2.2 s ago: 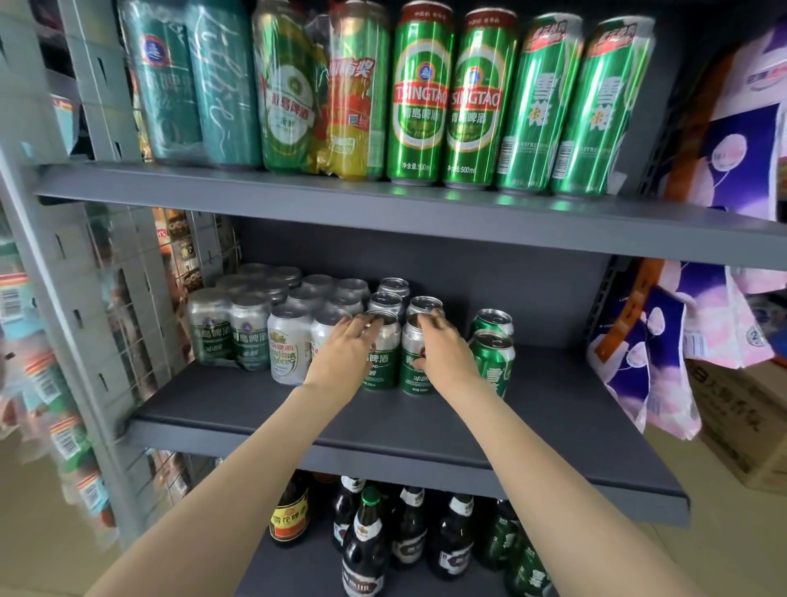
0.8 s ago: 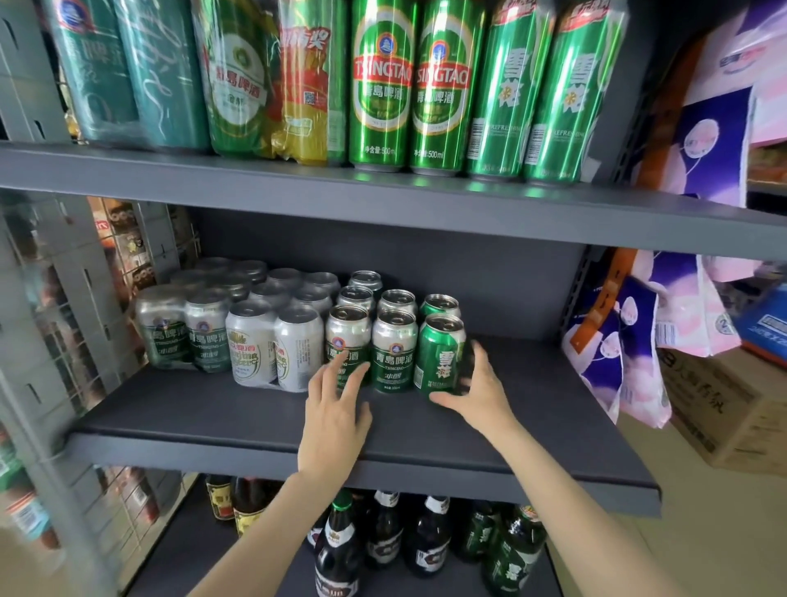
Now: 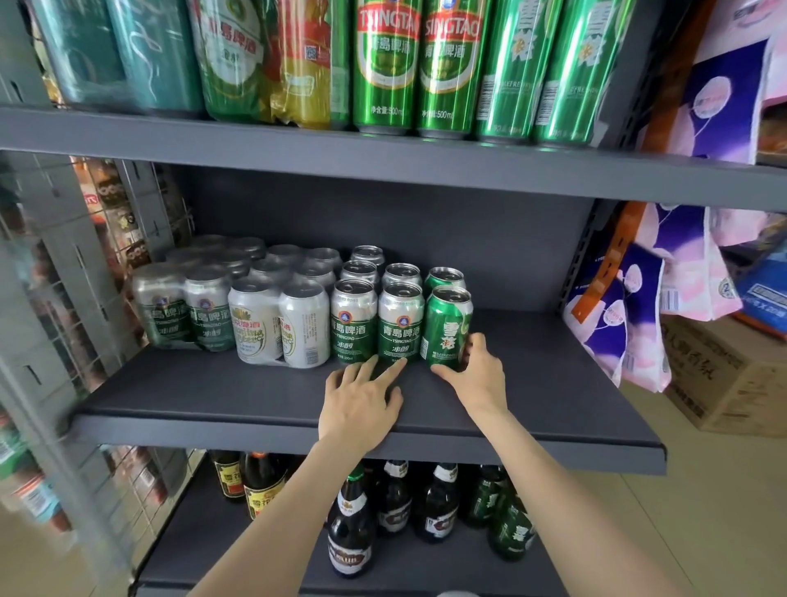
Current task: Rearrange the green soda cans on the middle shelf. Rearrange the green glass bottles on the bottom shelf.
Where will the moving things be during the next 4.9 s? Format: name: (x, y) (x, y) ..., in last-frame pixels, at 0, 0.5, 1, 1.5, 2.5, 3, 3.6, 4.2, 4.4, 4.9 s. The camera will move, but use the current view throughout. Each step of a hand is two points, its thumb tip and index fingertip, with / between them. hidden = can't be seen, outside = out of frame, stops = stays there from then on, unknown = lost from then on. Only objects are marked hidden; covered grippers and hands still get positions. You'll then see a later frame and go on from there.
green Snow beer can: (444, 279) (443, 280) (495, 331) (491, 336) (493, 342) hidden hidden hidden hidden hidden
green glass beer bottle: (514, 523) (514, 523) (514, 523) (514, 523) (514, 523) (524, 490) (514, 484) (488, 490) stops
green glass beer bottle: hidden hidden hidden hidden hidden hidden (514, 430) (513, 444) (521, 450) (535, 456)
left hand: (396, 380)/(401, 346) (391, 382)/(390, 338) (393, 379)/(390, 334) (392, 378)/(387, 334) (394, 433)/(407, 408) (467, 524)/(465, 491) (542, 532)/(499, 486) (516, 548)/(472, 494) stops
right hand: (431, 365)/(461, 347) (432, 276)/(437, 264) (486, 308)/(481, 295) (474, 358)/(509, 318) (511, 438)/(509, 403) (524, 542)/(536, 495) (525, 482)/(530, 448) (495, 482)/(504, 445) (499, 481)/(510, 448) (500, 483)/(519, 451)

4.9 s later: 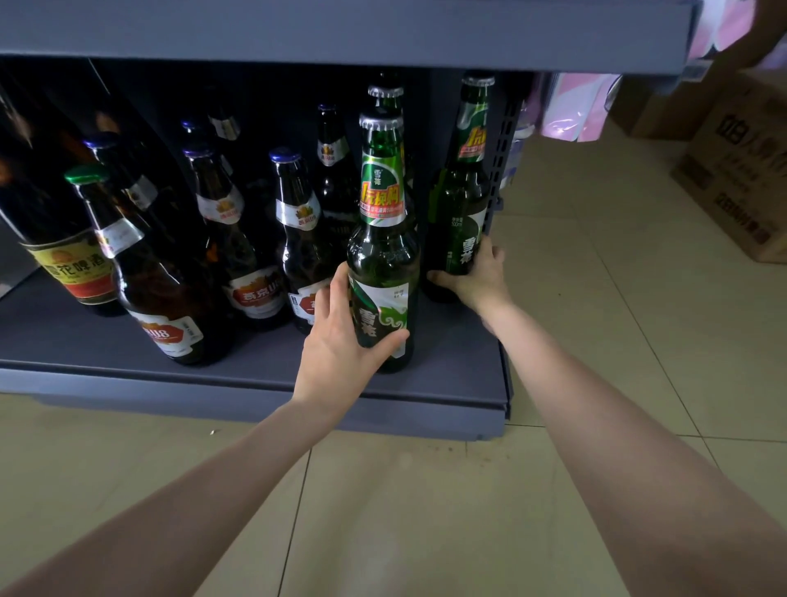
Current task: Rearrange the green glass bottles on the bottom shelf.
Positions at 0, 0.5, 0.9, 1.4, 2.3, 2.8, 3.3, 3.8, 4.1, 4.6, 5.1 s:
green glass beer bottle: (382, 256) (385, 255) (385, 254) (387, 255) (476, 237) (474, 226) (472, 221) (468, 223) (468, 194) stops
green glass beer bottle: (386, 108) (386, 108) (386, 108) (386, 108) (382, 220) (388, 217) (382, 213) (381, 218) (379, 220) (377, 226) (448, 264)
green glass beer bottle: (460, 203) (456, 200) (458, 192) (450, 175) stops
left hand: (406, 329)/(349, 255) (408, 329)/(349, 255) (406, 329)/(348, 254) (396, 337)/(351, 251) (389, 299)/(359, 234) (408, 307)/(357, 287) (394, 306)/(353, 283) (391, 320)/(354, 279) (348, 337)/(346, 307) (321, 303)/(278, 288) (322, 304)/(276, 298)
right hand: (428, 274)/(466, 238) (429, 291)/(462, 258) (432, 285)/(463, 261) (436, 309)/(466, 276) (435, 317)/(470, 271) (423, 312)/(477, 291) (427, 311)/(469, 288) (421, 313)/(468, 289) (412, 305)/(452, 272) (346, 256)/(412, 190) (403, 292)/(481, 229)

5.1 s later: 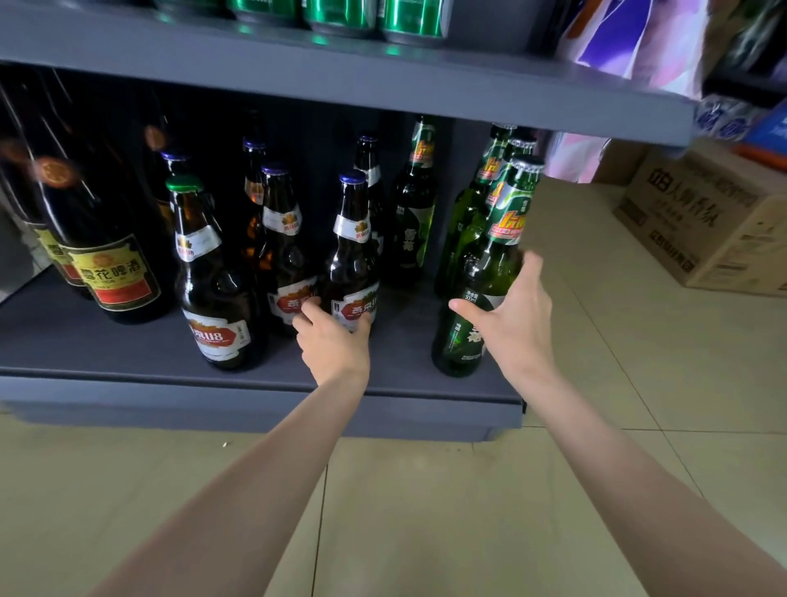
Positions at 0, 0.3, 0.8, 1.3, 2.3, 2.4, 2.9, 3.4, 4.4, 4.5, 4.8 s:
green glass beer bottle: (492, 209) (492, 209) (492, 209) (492, 209) (492, 209) (492, 209) (492, 209) (483, 247) (473, 243) stops
green glass beer bottle: (484, 277) (483, 277) (491, 262) (491, 262) (491, 262) (491, 262) (476, 269) (425, 243) (416, 234) stops
green glass beer bottle: (413, 209) (413, 209) (410, 202) (414, 194) (417, 117) stops
left hand: (362, 312)/(317, 306) (355, 295)/(315, 269) (369, 293)/(319, 222) (357, 297)/(316, 223) (358, 317)/(357, 278) (403, 332)/(393, 286) (473, 341)/(438, 297) (435, 308)/(398, 275) (420, 312)/(379, 284) stops
right hand: (447, 299)/(511, 248) (449, 307)/(521, 244) (387, 245)/(436, 237) (390, 261)/(421, 245) (401, 327)/(423, 276) (440, 317)/(457, 279) (492, 332)/(503, 301) (449, 316)/(484, 288) (438, 315)/(467, 285) (440, 315)/(468, 285) (443, 318)/(467, 292)

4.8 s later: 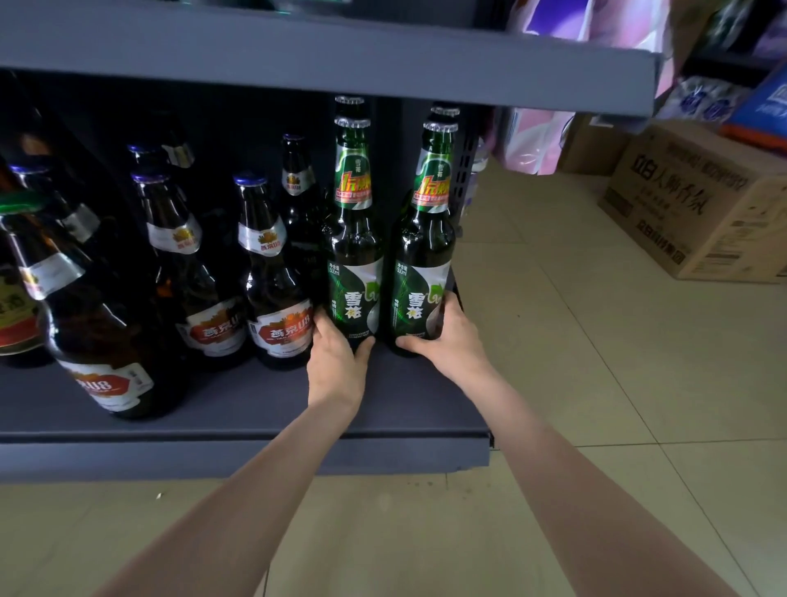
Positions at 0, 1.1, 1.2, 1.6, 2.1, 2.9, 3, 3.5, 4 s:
green glass beer bottle: (424, 250) (423, 249) (423, 249) (423, 249) (423, 249) (423, 249) (423, 249) (415, 247) (409, 245)
green glass beer bottle: (444, 116) (444, 116) (444, 116) (444, 116) (444, 116) (444, 210) (442, 208) (431, 213) (414, 204)
left hand: (367, 335)/(321, 304) (323, 357)/(302, 340) (292, 360)/(260, 353) (303, 341)/(244, 343) (295, 345)/(249, 352) (363, 332)/(320, 327) (364, 345)/(329, 340) (433, 326)/(382, 313) (429, 327)/(379, 312)
right hand: (396, 339)/(424, 306) (356, 372)/(379, 334) (331, 365)/(368, 315) (329, 332)/(372, 319) (342, 351)/(378, 332) (424, 303)/(433, 267) (423, 303)/(433, 269) (425, 303)/(434, 264) (412, 294)/(416, 253)

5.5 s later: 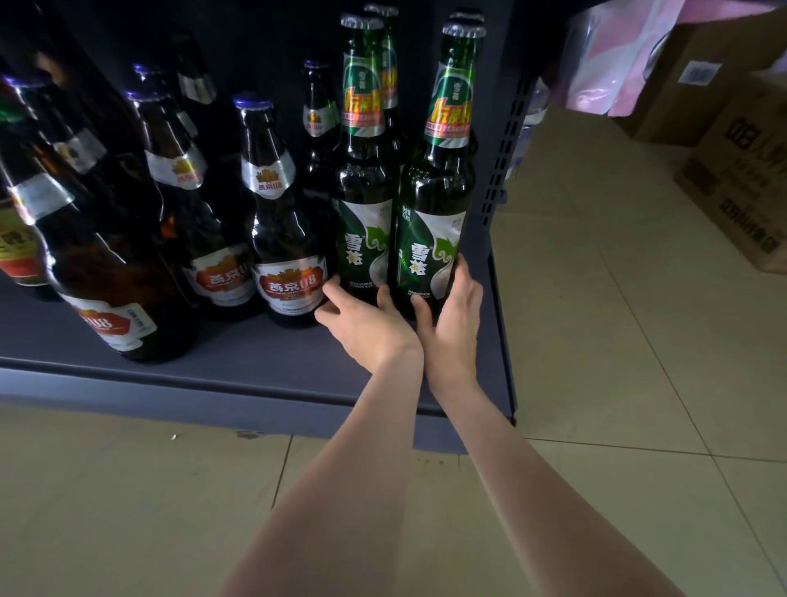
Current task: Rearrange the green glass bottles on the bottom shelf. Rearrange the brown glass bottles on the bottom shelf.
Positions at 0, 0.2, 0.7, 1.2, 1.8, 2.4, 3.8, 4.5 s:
green glass beer bottle: (437, 191) (437, 188) (439, 184) (433, 221) (433, 221) (433, 221) hidden hidden
tall brown bottle with yellow label: (15, 240) (15, 240) (15, 240) (15, 240) (15, 240) (11, 165) (66, 149) (66, 149)
left hand: (380, 287)/(340, 277) (381, 288)/(340, 278) (378, 290)/(338, 277) (167, 350)/(155, 350) outside (10, 234)/outside outside outside
right hand: (415, 294)/(453, 252) (417, 292)/(455, 250) (421, 289)/(459, 247) (317, 310)/(344, 265) outside outside/(43, 192) (20, 203)/(78, 168) (21, 210)/(77, 180)

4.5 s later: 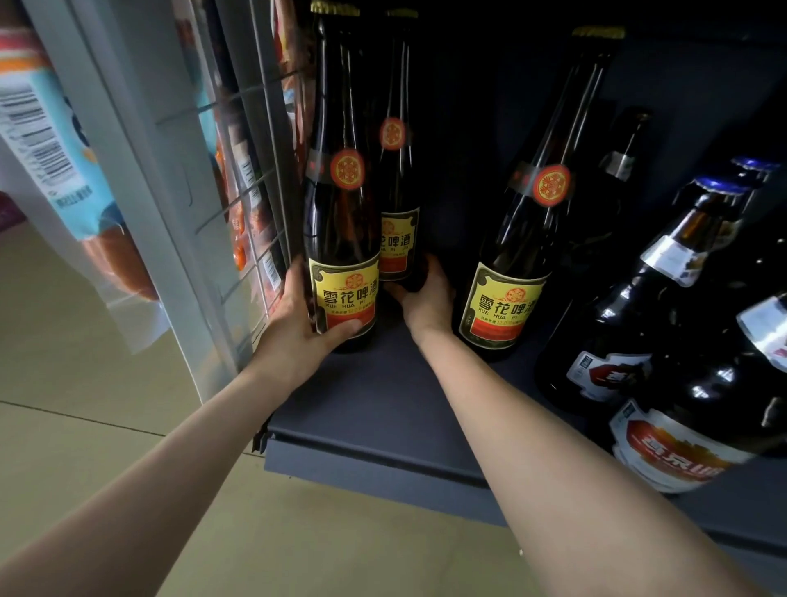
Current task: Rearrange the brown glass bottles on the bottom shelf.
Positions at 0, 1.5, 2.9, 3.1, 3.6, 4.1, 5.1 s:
tall brown bottle with yellow label: (342, 215) (366, 201) (357, 198) stops
tall brown bottle with yellow label: (526, 228) (526, 228) (512, 227) (487, 225) (448, 202) (453, 185) (457, 183)
tall brown bottle with yellow label: (549, 187) (549, 187) (549, 187) (549, 187) (549, 187) (549, 187) (532, 195)
left hand: (359, 323)/(316, 253) (391, 321)/(330, 276) (382, 316)/(321, 270) (375, 317)/(319, 268) stops
right hand: (386, 279)/(424, 246) (455, 377)/(497, 333) (446, 332)/(518, 295) (432, 337)/(493, 291) (410, 311)/(466, 291) (419, 280)/(470, 277) (469, 276)/(538, 271)

